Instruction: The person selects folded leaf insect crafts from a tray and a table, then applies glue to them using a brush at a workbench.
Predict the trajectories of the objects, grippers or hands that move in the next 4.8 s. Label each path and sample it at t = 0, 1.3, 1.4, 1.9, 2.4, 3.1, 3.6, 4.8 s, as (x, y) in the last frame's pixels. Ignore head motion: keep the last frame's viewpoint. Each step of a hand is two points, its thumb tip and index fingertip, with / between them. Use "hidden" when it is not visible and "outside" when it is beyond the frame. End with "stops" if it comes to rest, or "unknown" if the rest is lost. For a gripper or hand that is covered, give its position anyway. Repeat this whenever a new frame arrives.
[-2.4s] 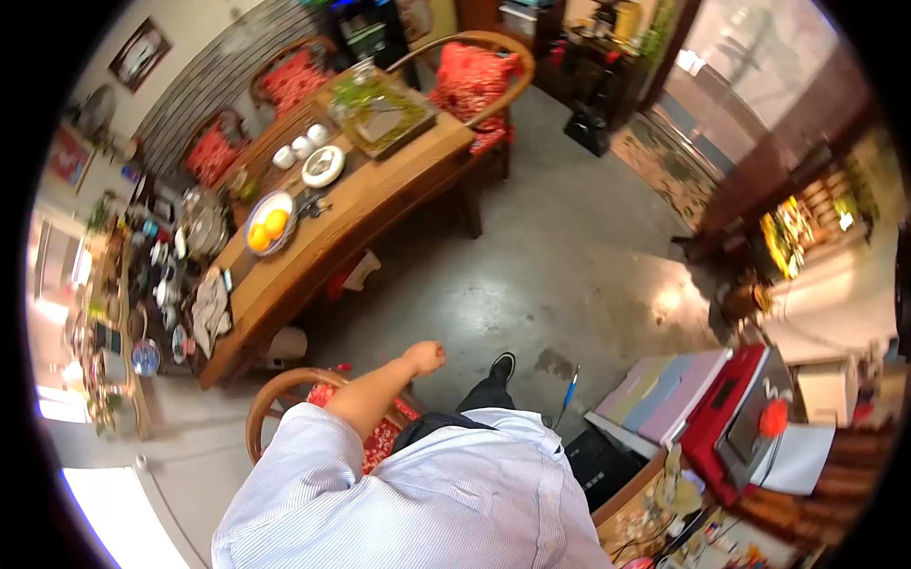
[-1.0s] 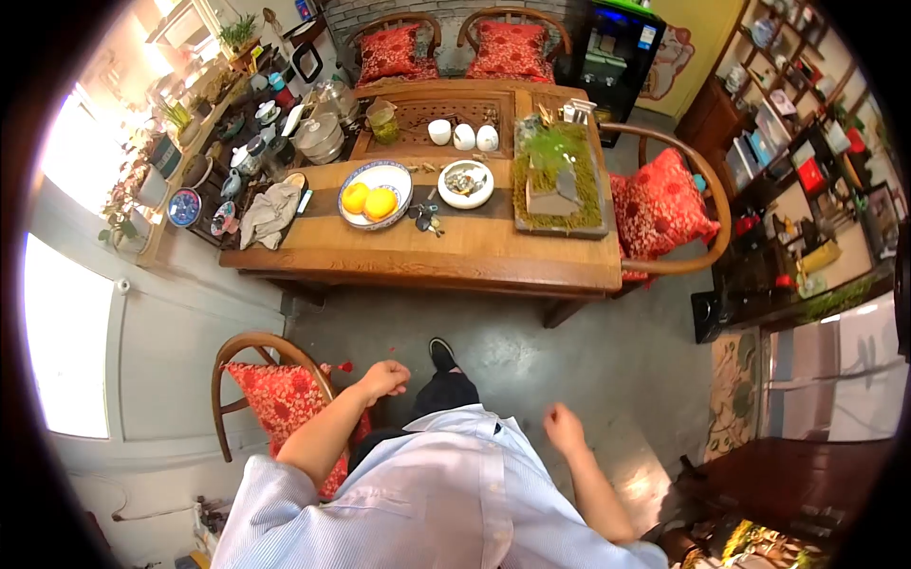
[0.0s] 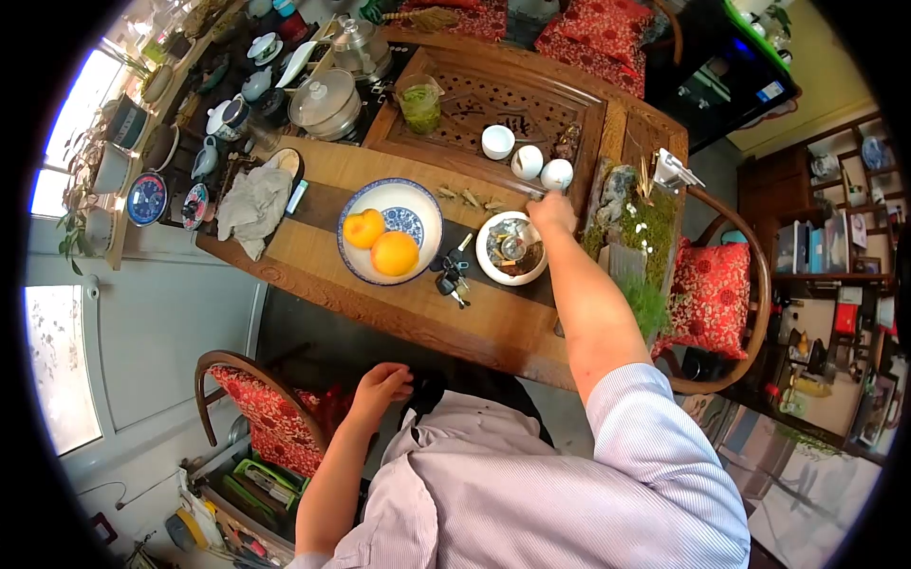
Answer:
bunch of folded leaf insects: hidden (401, 308) (400, 306) (411, 305) (399, 299) (367, 328) (330, 427) outside
small cluster of folded leaf insects: (458, 195) (458, 195) (458, 195) (458, 195) (456, 195) (453, 175) (270, 347) outside
left hand: (401, 373)/(405, 370) (354, 292)/(400, 292) (353, 289)/(399, 287) (370, 272)/(410, 269) (354, 277)/(394, 271) (321, 312)/(357, 304) (293, 425)/(309, 419) outside
right hand: (533, 209)/(549, 204) (491, 205)/(501, 187) (493, 196)/(508, 180) (409, 328)/(405, 295) (466, 206)/(478, 172) (442, 184)/(454, 175) (263, 370)/(254, 353) outside

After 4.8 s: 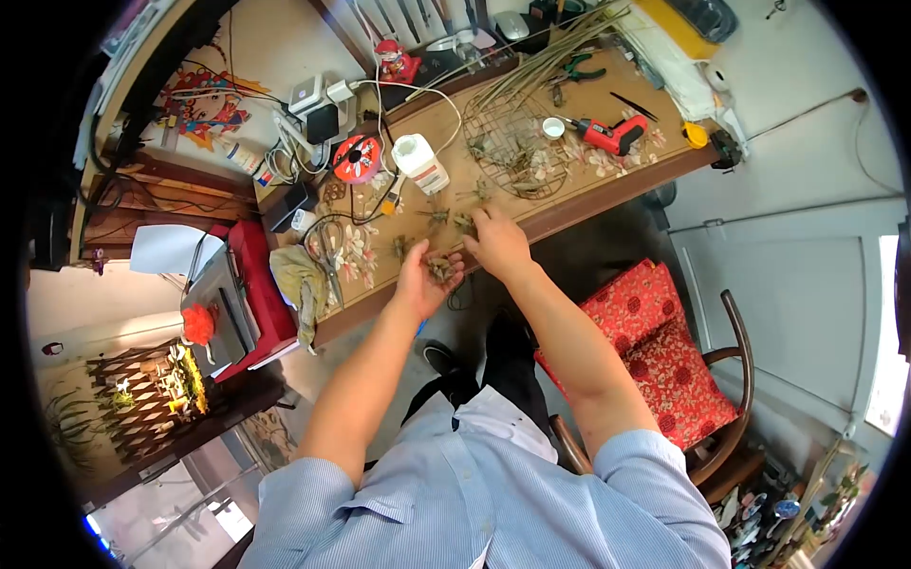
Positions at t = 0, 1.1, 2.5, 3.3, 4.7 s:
red hot glue gun: (613, 137) (613, 137) (626, 120) (639, 133) (639, 133)
wooden armchair with red floral cushions: (652, 367) (649, 403) hidden hidden hidden
bunch of folded leaf insects: (437, 266) (429, 233) (443, 217) stops
folded green leaf insect: hidden hidden (441, 264) (454, 253) (499, 169)
left hand: (426, 241)/(448, 248) (431, 256)/(410, 231) (453, 264)/(432, 270) (449, 254)/(444, 246) (484, 163)/(485, 161)
right hand: (469, 238)/(476, 217) (580, 477)/(585, 481) (625, 128)/(634, 107) (553, 184)/(553, 176) (524, 168)/(526, 172)

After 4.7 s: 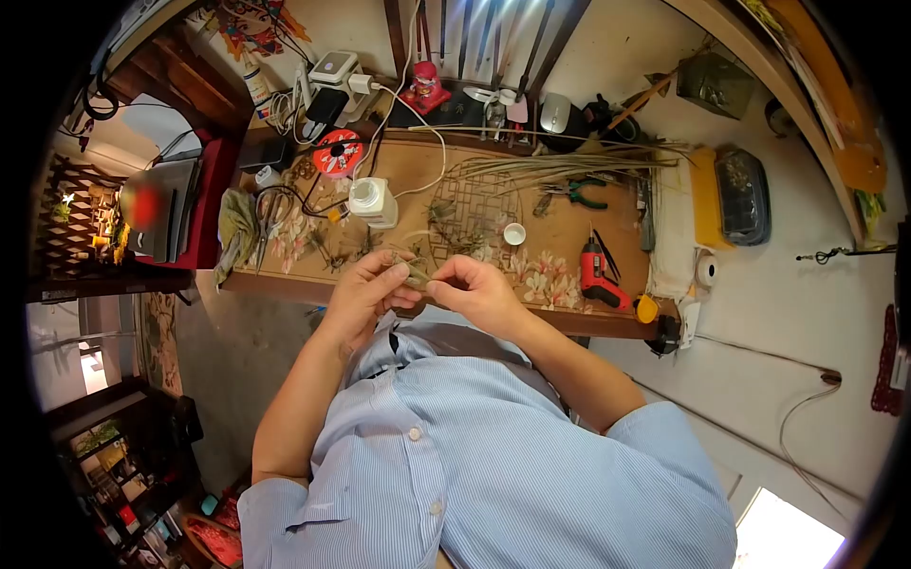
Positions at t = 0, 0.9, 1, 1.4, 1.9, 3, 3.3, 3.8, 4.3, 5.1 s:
wooden-handled flat brush: (340, 212) (340, 212) (340, 212) (340, 212) (340, 212) (340, 212) (343, 205) (366, 140) (340, 168) (343, 197)
folded green leaf insect: (413, 273) (408, 249) (409, 249) (414, 245) (413, 244) (305, 306) (294, 332) (303, 327) (306, 310) (310, 313)
left hand: (400, 264)/(409, 256) (374, 239)/(390, 255) (375, 238)/(393, 253) (398, 260)/(398, 242) (403, 260)/(393, 228) (290, 304)/(299, 299) (282, 330)/(289, 323) (289, 329)/(298, 321) (293, 305)/(301, 299) (296, 307)/(306, 301)
right hand: (434, 285)/(435, 287) (443, 227)/(448, 242) (443, 227)/(448, 242) (446, 233)/(446, 241) (450, 240)/(447, 234) (391, 168)/(390, 159) (378, 187)/(370, 182) (393, 113)/(399, 120) (366, 134)/(384, 133) (366, 192)/(379, 184)

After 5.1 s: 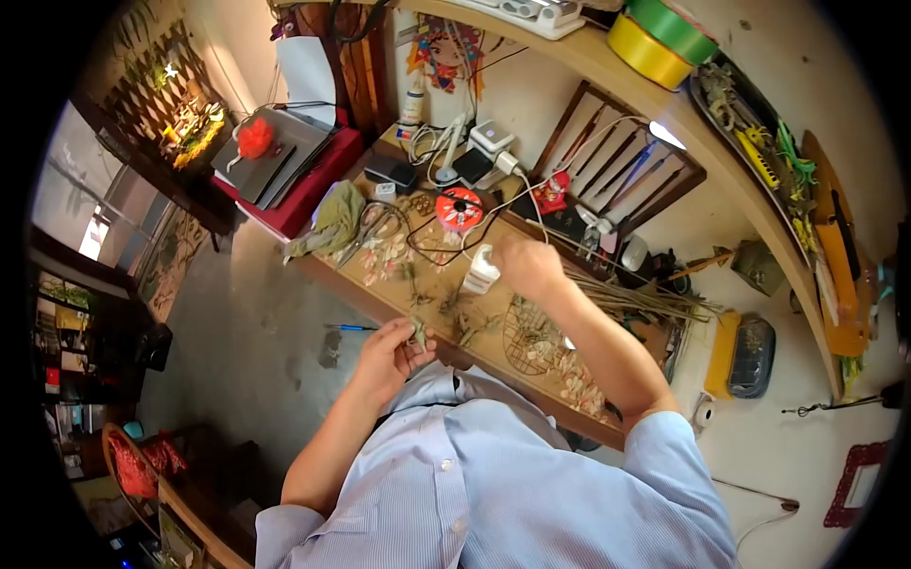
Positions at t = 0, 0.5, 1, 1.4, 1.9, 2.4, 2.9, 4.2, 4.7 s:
wooden-handled flat brush: (491, 256) (489, 255) (494, 254) (499, 250) (505, 246) (504, 246) (523, 249) (530, 257) (529, 260)
folded green leaf insect: (419, 333) (418, 336) (417, 339) (428, 337) (448, 322) (463, 313) (454, 314) (457, 307) (457, 304)
left hand: (409, 322)/(417, 322) (408, 330)/(416, 329) (407, 330)/(414, 330) (417, 328)/(424, 327) (440, 315)/(444, 311) (456, 310)/(460, 306) (447, 310)/(452, 308) (445, 305)/(452, 302) (444, 298)/(445, 278)
right hand: (501, 260)/(511, 259) (492, 256)/(502, 256) (500, 246)/(510, 244) (508, 237)/(520, 235) (517, 231)/(523, 219) (518, 221)/(520, 209) (548, 239)/(550, 234) (552, 250)/(554, 248) (549, 256)/(547, 253)

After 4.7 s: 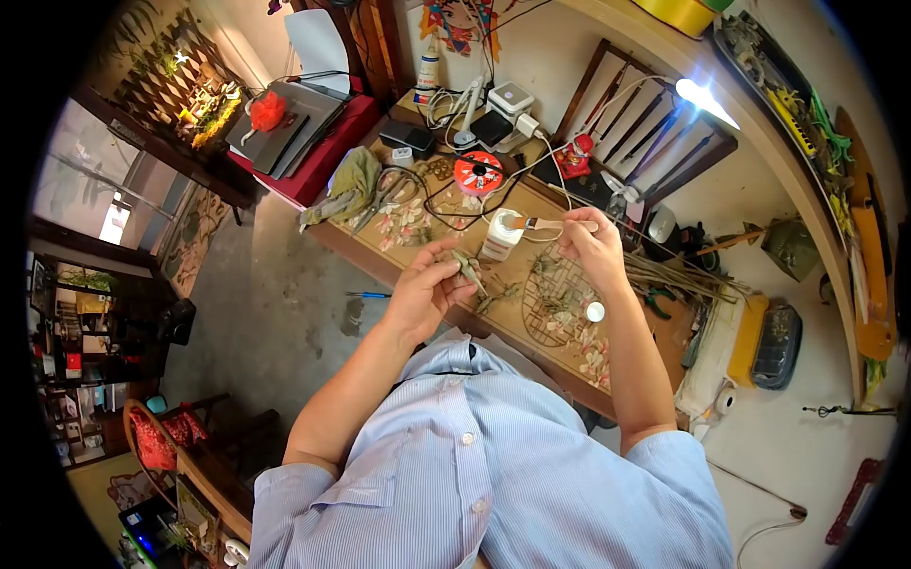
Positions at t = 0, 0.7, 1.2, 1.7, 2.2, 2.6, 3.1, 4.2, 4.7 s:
wooden-handled flat brush: (545, 223) (551, 224) (531, 247) (525, 252) (515, 250) (511, 250) (511, 248) (533, 242) (517, 252)
folded green leaf insect: (468, 269) (471, 258) (472, 253) (469, 250) (464, 252) (464, 252) (462, 250) (468, 246) (461, 245)
left hand: (454, 263)/(457, 242) (445, 250)/(451, 246) (450, 249)/(453, 246) (450, 247)/(453, 245) (451, 248)/(455, 247) (452, 247)/(455, 247) stops
right hand: (568, 221)/(566, 217) (575, 223)/(572, 219) (564, 246)/(563, 242) (555, 254)/(551, 246) (540, 259)/(538, 250) (535, 261)/(536, 248) (538, 254)/(537, 246) (554, 253)/(550, 239) (545, 263)/(543, 250)

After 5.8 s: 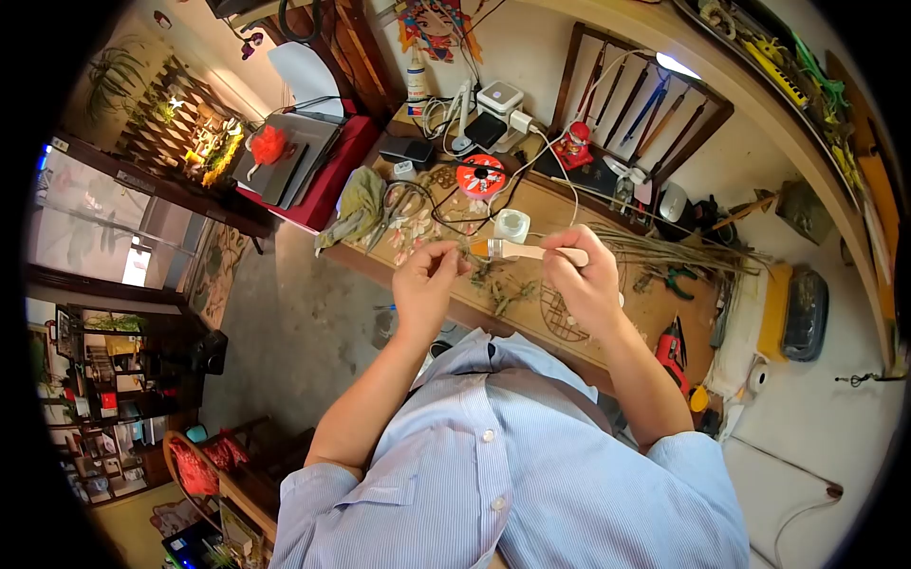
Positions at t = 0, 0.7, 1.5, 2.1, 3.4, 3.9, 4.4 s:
wooden-handled flat brush: (524, 252) (547, 244) (535, 254) (545, 249) (517, 250) (523, 251) (502, 264)
folded green leaf insect: (467, 253) (482, 265) (473, 263) (460, 253) (477, 263) (477, 264) (457, 265)
left hand: (453, 253)/(456, 247) (467, 274)/(467, 263) (456, 272)/(454, 259) (435, 255)/(438, 250) (452, 257)/(455, 251) (452, 262)/(457, 256) (443, 256)/(446, 252)
right hand: (551, 262)/(549, 250) (585, 241)/(580, 233) (571, 255)/(567, 246) (577, 249)/(574, 243) (548, 250)/(543, 243) (553, 251)/(549, 243) (527, 276)/(524, 259)

